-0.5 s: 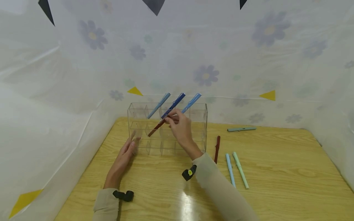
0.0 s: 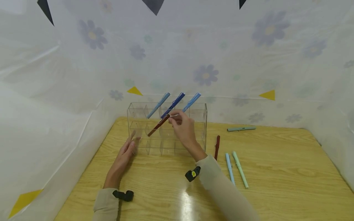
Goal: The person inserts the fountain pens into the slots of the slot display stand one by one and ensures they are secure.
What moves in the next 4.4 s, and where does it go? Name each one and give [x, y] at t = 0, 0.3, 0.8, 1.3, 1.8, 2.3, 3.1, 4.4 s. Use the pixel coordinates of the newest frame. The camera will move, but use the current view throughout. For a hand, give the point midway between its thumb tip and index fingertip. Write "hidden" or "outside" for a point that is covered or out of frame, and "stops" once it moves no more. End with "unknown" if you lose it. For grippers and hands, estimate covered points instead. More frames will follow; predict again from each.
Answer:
right hand: [171, 116] [179, 115] [206, 120] [228, 120] [238, 121] [238, 126] [239, 129] [237, 123]

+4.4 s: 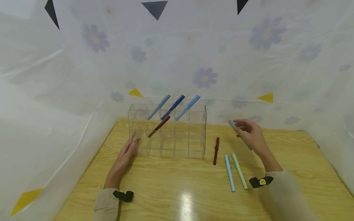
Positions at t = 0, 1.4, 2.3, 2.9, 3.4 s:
gray-green fountain pen: [240, 134] [206, 126] [184, 117] [175, 120] [172, 124]
right hand: [236, 125] [213, 114] [193, 107] [183, 111] [180, 115]

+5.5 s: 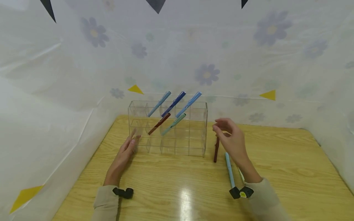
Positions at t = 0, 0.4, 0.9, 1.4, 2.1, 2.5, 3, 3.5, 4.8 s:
pale mint green fountain pen: [242, 175] [242, 175] [242, 175] [241, 169] [243, 169] [244, 166] [238, 158] [225, 144] [196, 115]
right hand: [215, 125] [225, 133] [237, 146] [238, 153] [238, 159] [239, 153] [235, 141] [228, 129] [207, 105]

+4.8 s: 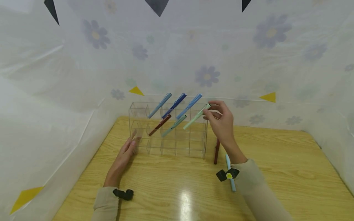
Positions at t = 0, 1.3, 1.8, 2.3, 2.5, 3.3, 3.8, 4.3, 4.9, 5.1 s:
pale mint green fountain pen: [197, 117] [185, 125] [184, 125] [184, 125] [188, 127] stops
right hand: [207, 107] [194, 115] [195, 116] [198, 117] [199, 118] [206, 123] [219, 134] [226, 145] [229, 155] [227, 158]

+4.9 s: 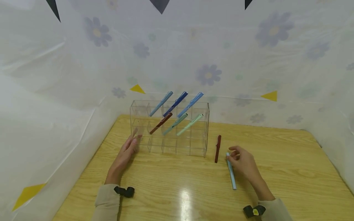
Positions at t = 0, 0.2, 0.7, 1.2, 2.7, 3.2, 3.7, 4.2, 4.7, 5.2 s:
pale blue fountain pen: [231, 171] [231, 171] [232, 171] [230, 163] [189, 136] [176, 131] [165, 132] [160, 137] [160, 141] [161, 142]
right hand: [229, 153] [228, 156] [227, 156] [229, 146] [196, 124] [186, 120] [174, 124] [167, 130] [168, 133] [170, 135]

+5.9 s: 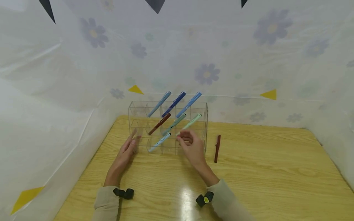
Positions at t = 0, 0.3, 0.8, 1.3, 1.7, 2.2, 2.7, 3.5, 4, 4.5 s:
dark red fountain pen: [217, 149] [217, 149] [217, 149] [217, 149] [217, 149] [218, 149] [220, 145] [221, 137] [216, 136] [204, 136]
right hand: [179, 136] [190, 135] [207, 134] [220, 131] [221, 135] [218, 142] [220, 138] [223, 125] [221, 124] [213, 125]

